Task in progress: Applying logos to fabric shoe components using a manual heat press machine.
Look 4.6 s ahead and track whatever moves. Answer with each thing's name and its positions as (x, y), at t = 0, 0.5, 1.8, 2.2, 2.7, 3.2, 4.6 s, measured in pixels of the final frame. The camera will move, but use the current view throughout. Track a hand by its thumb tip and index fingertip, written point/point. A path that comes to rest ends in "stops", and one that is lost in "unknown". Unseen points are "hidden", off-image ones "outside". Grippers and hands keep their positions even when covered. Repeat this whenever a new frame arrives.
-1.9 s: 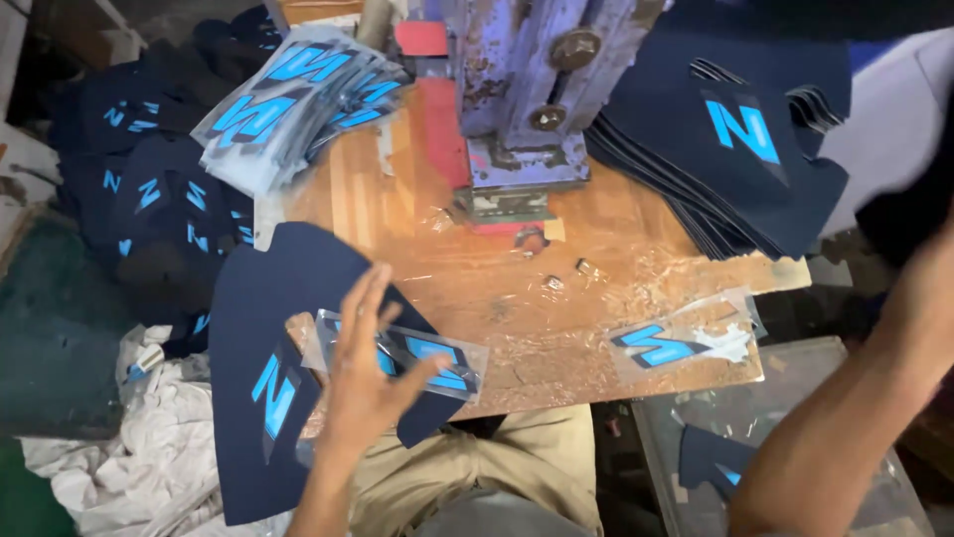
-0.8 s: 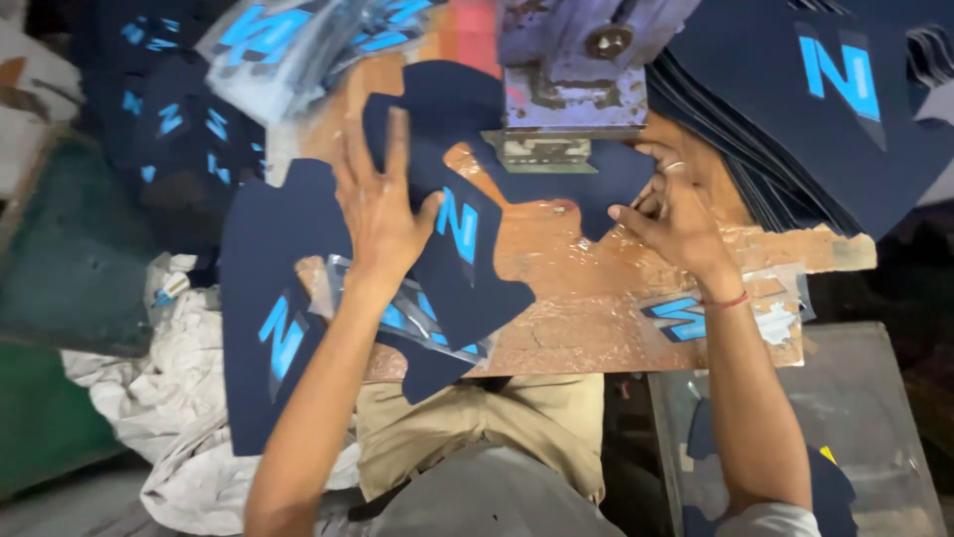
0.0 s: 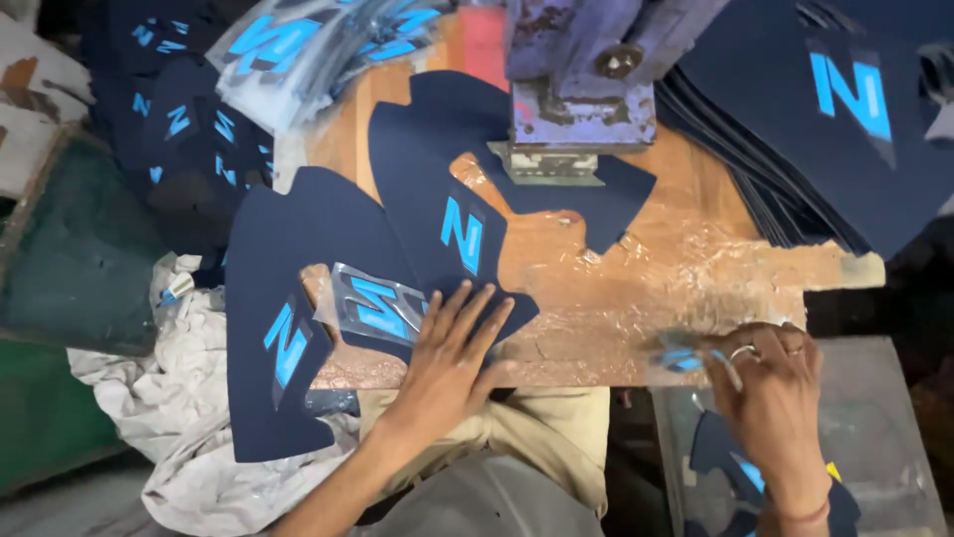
navy fabric shoe upper: (306, 246) (306, 246) (306, 246) (306, 246) (321, 291) (324, 300) hidden
navy fabric shoe upper: (444, 161) (439, 157) (443, 150) (433, 136) (410, 168) (410, 168) (423, 160)
clear film with blue logos: (391, 310) (391, 310) (391, 310) (391, 310) (388, 365) (475, 484) (737, 300)
clear film with blue logos: (689, 358) (536, 309) (554, 167) (554, 161) (389, 313) stops
left hand: (509, 357)/(508, 298) (494, 293)/(482, 228) (493, 179)/(456, 124) (489, 187)/(452, 116) (387, 380)/(346, 268) (378, 375)/(340, 260) (423, 183)/(385, 129)
right hand: (702, 354)/(716, 348) (590, 281)/(584, 275) (611, 197)/(615, 185) (618, 209)/(621, 192) (404, 330)/(397, 293) (561, 506)/(562, 487) (610, 170)/(644, 130)

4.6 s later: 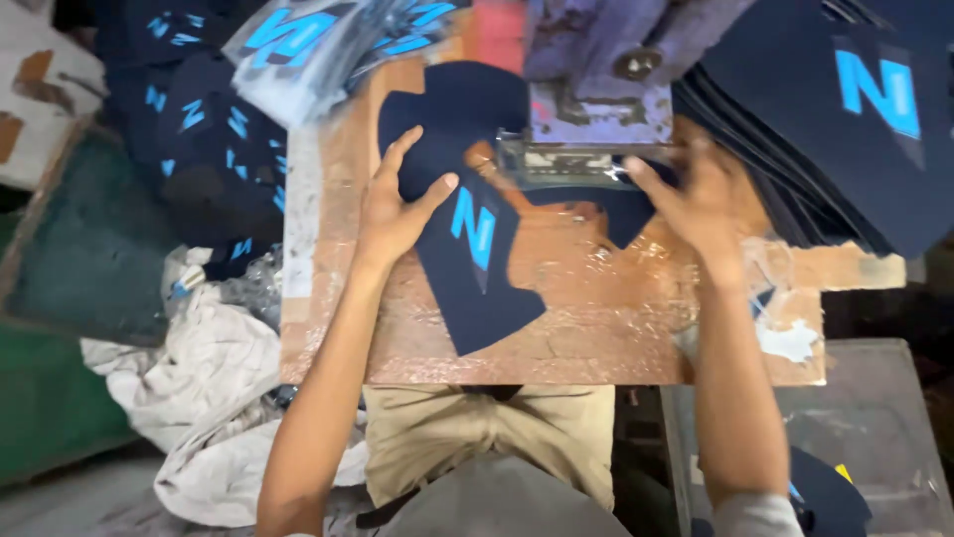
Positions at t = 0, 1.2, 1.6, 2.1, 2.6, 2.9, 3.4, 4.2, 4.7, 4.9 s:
navy fabric shoe upper: (450, 157) (356, 229) stops
navy fabric shoe upper: (857, 90) (504, 245) (499, 229) (469, 134) (479, 148) (481, 152) (481, 152) (470, 146) (478, 142) (485, 138)
clear film with blue logos: (753, 306) (753, 306) (753, 306) (753, 306) (763, 338) (645, 331) (600, 314) (577, 177) stops
left hand: (447, 180)/(411, 126) (495, 314)/(465, 269) (467, 241)/(415, 177) (508, 201)/(513, 150) (537, 358)/(544, 295) (571, 342)/(575, 274) (542, 307)/(535, 246) (518, 180)/(479, 111) stops
right hand: (632, 167)/(666, 129) (589, 410)/(578, 371) (646, 316)/(671, 259) (631, 231)/(670, 134) (783, 413)/(771, 381) (635, 321)/(620, 295) (604, 297)/(599, 278) (648, 178)/(651, 162) (635, 192)/(640, 183) (634, 193)/(640, 185)

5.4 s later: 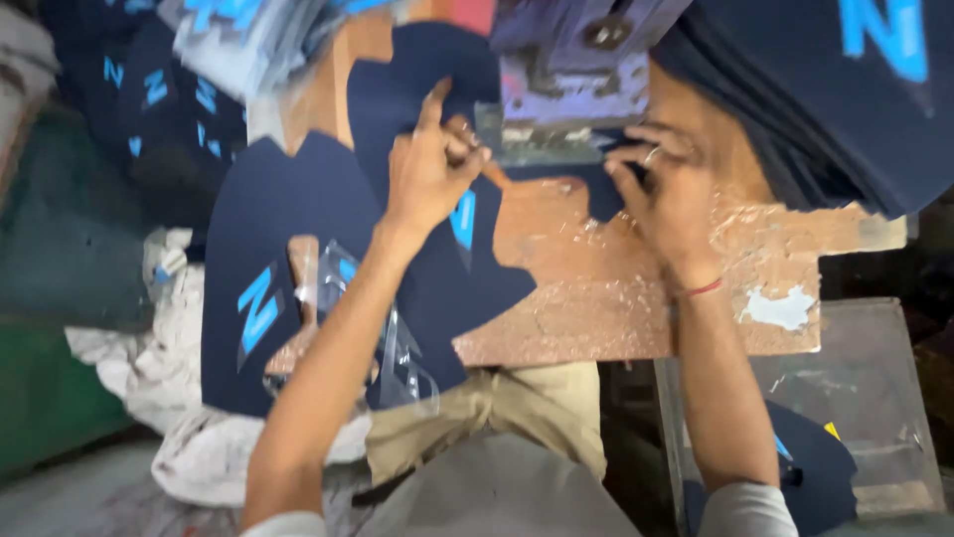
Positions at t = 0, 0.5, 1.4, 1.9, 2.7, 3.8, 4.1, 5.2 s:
navy fabric shoe upper: (298, 221) (300, 286) (159, 253) hidden hidden hidden hidden hidden
navy fabric shoe upper: (425, 116) (360, 148) (360, 148) (360, 148) (432, 110) (332, 221) (326, 215) (292, 222)
navy fabric shoe upper: (857, 52) (857, 52) (857, 52) (857, 52) (857, 52) (885, 26) (891, 16) (446, 154)
clear film with blue logos: (540, 145) (550, 146) (550, 146) (550, 146) (550, 146) (550, 146) (445, 321) (394, 305)
clear film with blue logos: (370, 313) (370, 313) (360, 462) hidden hidden hidden hidden hidden
clear film with blue logos: hidden hidden (266, 55) outside (727, 270) (753, 298) stops
left hand: (477, 159)/(438, 88) (373, 350)/(337, 249) (128, 321)/(117, 305) (217, 1)/outside (448, 223)/(384, 150) (364, 266)/(294, 175) (464, 279)/(429, 184) (419, 177)/(358, 114)
right hand: (611, 171)/(616, 159) (415, 307)/(416, 276) (439, 479)/(428, 446) (599, 294)/(604, 279) (733, 271)/(762, 235) (836, 122)/(887, 74) (848, 112)/(880, 64) (617, 225)/(647, 161)

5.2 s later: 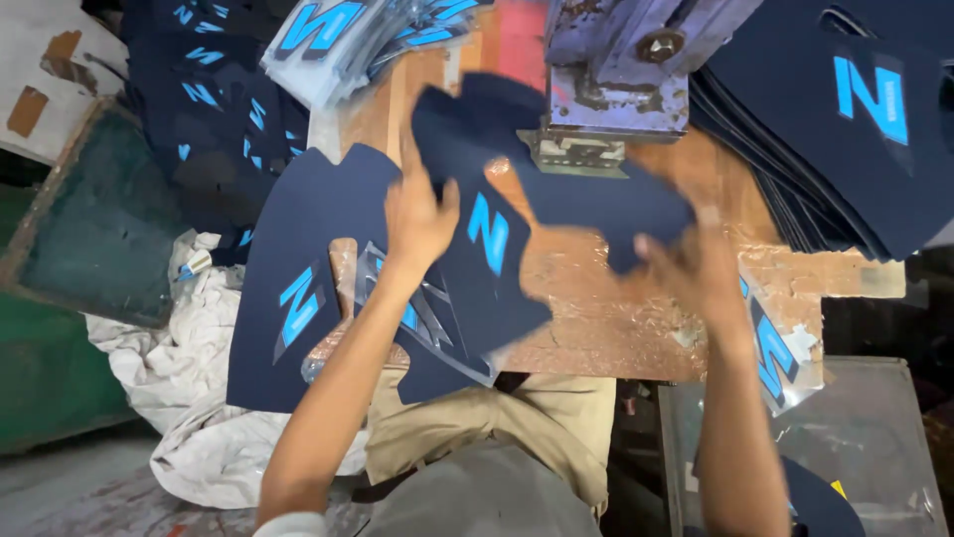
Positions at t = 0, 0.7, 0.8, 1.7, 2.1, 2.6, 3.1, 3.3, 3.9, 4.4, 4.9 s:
navy fabric shoe upper: (331, 227) (331, 227) (331, 227) (331, 227) (331, 227) (331, 227) (331, 227) (331, 227) (337, 266) (343, 266) (109, 168)
navy fabric shoe upper: (480, 172) (472, 138) (476, 130) (467, 141) (467, 138) (466, 139) (475, 130) (473, 132) (437, 151) stops
clear film with blue logos: (425, 316) (425, 316) (425, 316) (425, 316) (425, 316) (425, 316) (425, 316) (425, 316) (412, 323) (580, 464) (413, 422)
clear film with blue logos: (768, 340) (768, 340) (768, 340) (578, 204) (590, 165) (591, 167) (593, 164) (592, 166) (584, 166) stops
left hand: (452, 191)/(401, 130) (505, 196)/(514, 156) (508, 196)/(519, 152) (526, 235)/(529, 184) (529, 232)/(520, 183) (528, 230)/(521, 183) (531, 231)/(525, 182) (528, 229)/(523, 179) (387, 346)/(355, 242) (389, 348)/(358, 241) (128, 276)/(117, 266)
right hand: (637, 251)/(670, 193) (626, 243)/(681, 172) (653, 268)/(716, 210) (640, 202)/(648, 173) (662, 161)/(679, 131) (668, 154)/(684, 124) (670, 152)/(689, 120) (672, 151)/(689, 120) (429, 294)/(428, 260) (603, 471)/(601, 460) (465, 450)/(458, 416)

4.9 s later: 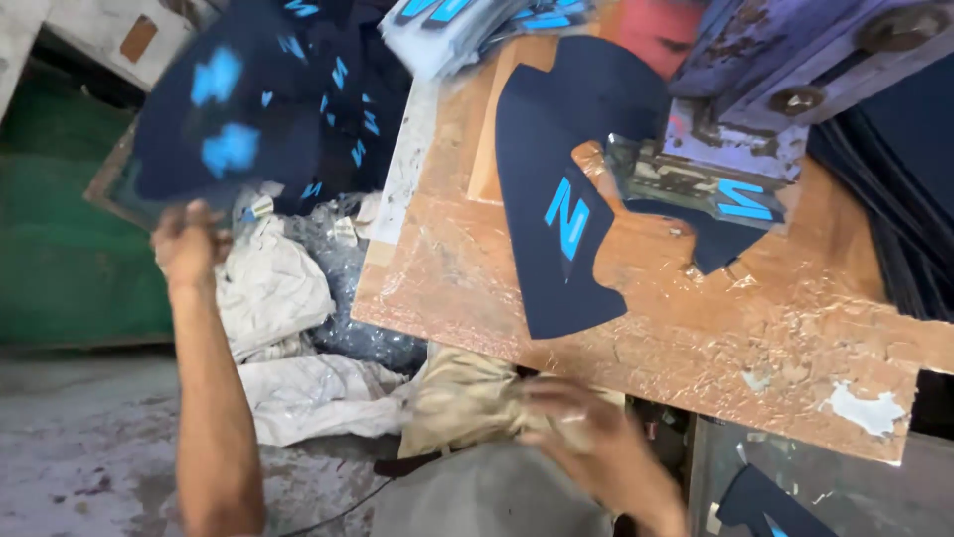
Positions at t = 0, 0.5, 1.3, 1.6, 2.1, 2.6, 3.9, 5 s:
navy fabric shoe upper: (563, 142) (563, 142) (574, 140) (594, 130) (469, 183) (464, 191) (442, 191) (442, 191)
navy fabric shoe upper: (917, 149) (917, 149) (917, 149) (917, 149) (917, 149) (917, 149) (595, 127) (589, 144)
clear film with blue logos: (698, 186) (698, 186) (698, 186) (698, 186) (698, 186) (519, 296) stops
clear film with blue logos: (435, 15) outside (829, 362) (903, 376) (903, 376) (903, 376) (903, 376) (720, 192)
left hand: (232, 211)/(223, 200) (454, 4)/outside (561, 235)/(531, 154) (577, 165)/(541, 93) (443, 218)/(429, 147) (582, 299)/(537, 184) (620, 198)/(636, 147) (627, 235)/(620, 163)
right hand: (533, 446)/(534, 411) (720, 357)/(730, 347) (827, 379)/(850, 356) (788, 209)/(866, 167) (908, 308)/(939, 311) outside (733, 260)/(809, 202) (798, 206)/(804, 189)

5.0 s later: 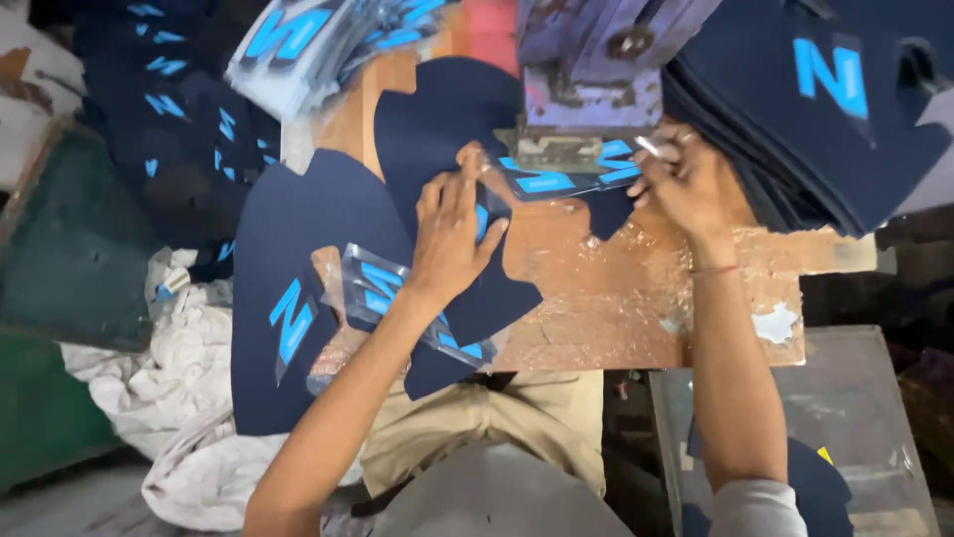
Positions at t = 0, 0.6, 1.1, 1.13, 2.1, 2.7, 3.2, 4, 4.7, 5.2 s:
navy fabric shoe upper: (316, 236) (316, 236) (316, 236) (316, 236) (336, 264) (71, 101) hidden hidden hidden hidden
navy fabric shoe upper: (444, 149) (442, 140) (455, 134) (455, 133) (431, 165) (431, 165) (418, 154) (343, 237) (358, 232) (343, 232)
navy fabric shoe upper: (820, 78) (820, 78) (820, 78) (820, 78) (820, 78) (820, 78) (820, 78) (820, 78) (854, 75) (624, 158)
clear film with blue logos: (417, 306) (417, 306) (417, 306) (417, 306) (484, 475) (672, 302) (666, 317) (720, 311) stops
clear film with blue logos: (566, 169) (566, 158) (579, 159) (579, 158) (541, 173) (541, 173) (541, 173) (541, 173) (444, 319) (417, 307)
left hand: (503, 226)/(476, 161) (499, 221)/(499, 184) (505, 227)/(508, 185) (504, 230)/(508, 185) (370, 334)/(332, 238) (257, 215)/(241, 184) (411, 214)/(357, 153) (321, 282)/(278, 217) (468, 287)/(447, 210) (523, 368)/(463, 261)
right hand: (643, 165)/(644, 150) (639, 154)/(646, 137) (651, 162)/(659, 142) (653, 163)/(661, 143) (567, 487)/(569, 487) (718, 328)/(735, 306) (685, 296)/(700, 294) (759, 158)/(846, 85) (845, 153)/(874, 95) (664, 357)/(651, 327)

